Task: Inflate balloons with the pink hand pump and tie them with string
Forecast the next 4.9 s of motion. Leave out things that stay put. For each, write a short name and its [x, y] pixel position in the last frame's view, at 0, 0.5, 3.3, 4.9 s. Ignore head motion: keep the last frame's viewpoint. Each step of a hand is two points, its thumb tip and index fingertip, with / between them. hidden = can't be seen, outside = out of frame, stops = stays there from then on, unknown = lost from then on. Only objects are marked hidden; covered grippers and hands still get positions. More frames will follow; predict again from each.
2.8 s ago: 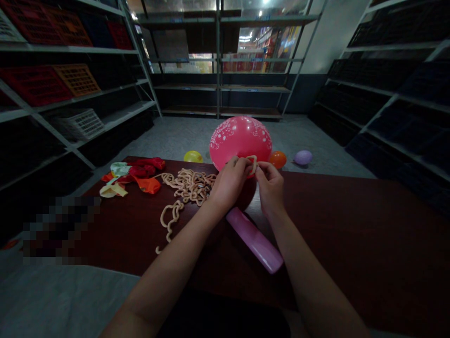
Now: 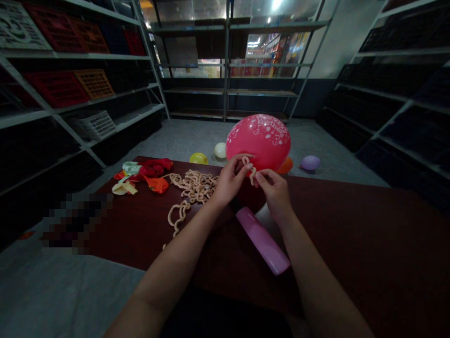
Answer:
pink printed balloon: [259, 143] [253, 147] [214, 163] [214, 163]
short beige string: [250, 169] [241, 176] hidden hidden
pink hand pump: [262, 239] [262, 239] [248, 253] [248, 265]
orange balloon: [158, 185] [158, 185] [186, 203] [197, 206]
left hand: [251, 161]/[249, 161] [231, 152]/[233, 163] [184, 185]/[188, 196] [196, 194]/[198, 193]
right hand: [254, 173]/[253, 179] [245, 182]/[246, 187] [244, 241]/[231, 225] [244, 248]/[227, 235]

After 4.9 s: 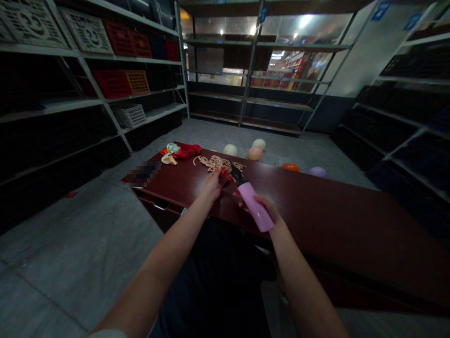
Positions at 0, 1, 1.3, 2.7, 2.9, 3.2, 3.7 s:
pink hand pump: [254, 204] [254, 205] [254, 205] [241, 191] [243, 190] stops
orange balloon: [223, 173] [226, 161] [225, 162] [169, 151] [168, 144] [193, 141] [199, 152]
left hand: [222, 167]/[223, 167] [231, 159]/[234, 158] [234, 160]/[234, 161] [189, 142]/[190, 151] [188, 140]/[192, 149] [215, 145]/[219, 156] [218, 153]/[221, 161]
right hand: [252, 196]/[241, 193] [253, 196]/[239, 196] [253, 196]/[241, 196] [249, 200]/[246, 186] [250, 198]/[248, 186] stops

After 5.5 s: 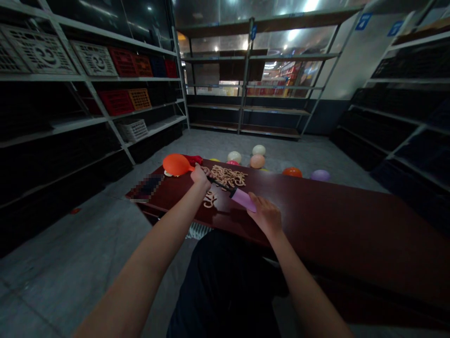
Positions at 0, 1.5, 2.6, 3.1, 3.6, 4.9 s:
orange balloon: [176, 164] [174, 162] [202, 159] [167, 160] [169, 137] [156, 157]
left hand: [198, 161]/[201, 168] [197, 159]/[200, 165] [224, 161]/[227, 171] [191, 158]/[194, 165] [195, 138]/[202, 150] [184, 154]/[185, 162]

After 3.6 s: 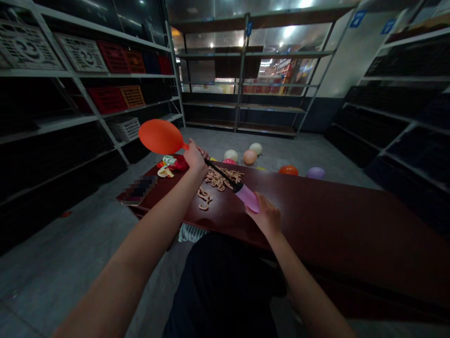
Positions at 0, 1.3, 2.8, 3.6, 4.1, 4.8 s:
pink hand pump: [247, 197] [236, 201] [238, 204] [249, 196] [240, 199] [245, 199]
orange balloon: [161, 137] [148, 158] [156, 168] [184, 146] [183, 166] [155, 149]
left hand: [189, 137]/[196, 149] [178, 154]/[179, 163] [183, 163]/[185, 170] [212, 147]/[218, 163] [209, 165]/[212, 174] [184, 146]/[190, 158]
right hand: [249, 204]/[253, 194] [244, 207]/[244, 197] [244, 208]/[246, 199] [249, 203]/[254, 194] [244, 206]/[248, 196] [246, 205]/[251, 196]

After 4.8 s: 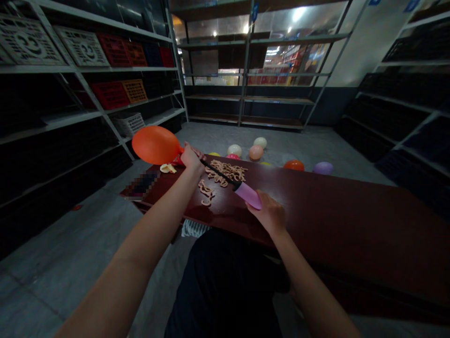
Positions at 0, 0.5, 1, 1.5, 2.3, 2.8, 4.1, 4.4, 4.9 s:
pink hand pump: [248, 195] [249, 194] [238, 199] [250, 193] [242, 195] [240, 199] [240, 198] [241, 198] [252, 192]
orange balloon: [156, 145] [190, 164] [157, 173] [151, 140] [182, 167] [147, 160] [161, 161] [148, 157] [188, 137]
left hand: [185, 141]/[192, 153] [218, 157]/[225, 170] [183, 165]/[183, 173] [185, 138]/[193, 152] [212, 162]/[211, 170] [181, 153]/[179, 161] [191, 159]/[191, 166] [181, 151]/[181, 160] [218, 145]/[223, 159]

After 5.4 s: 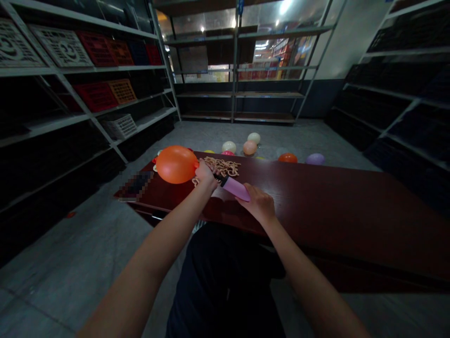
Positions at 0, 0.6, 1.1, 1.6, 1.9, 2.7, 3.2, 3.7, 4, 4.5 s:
orange balloon: [159, 142] [135, 151] [182, 139] [162, 162] [137, 158] [182, 145] [161, 161] [136, 155] [154, 129] [174, 153]

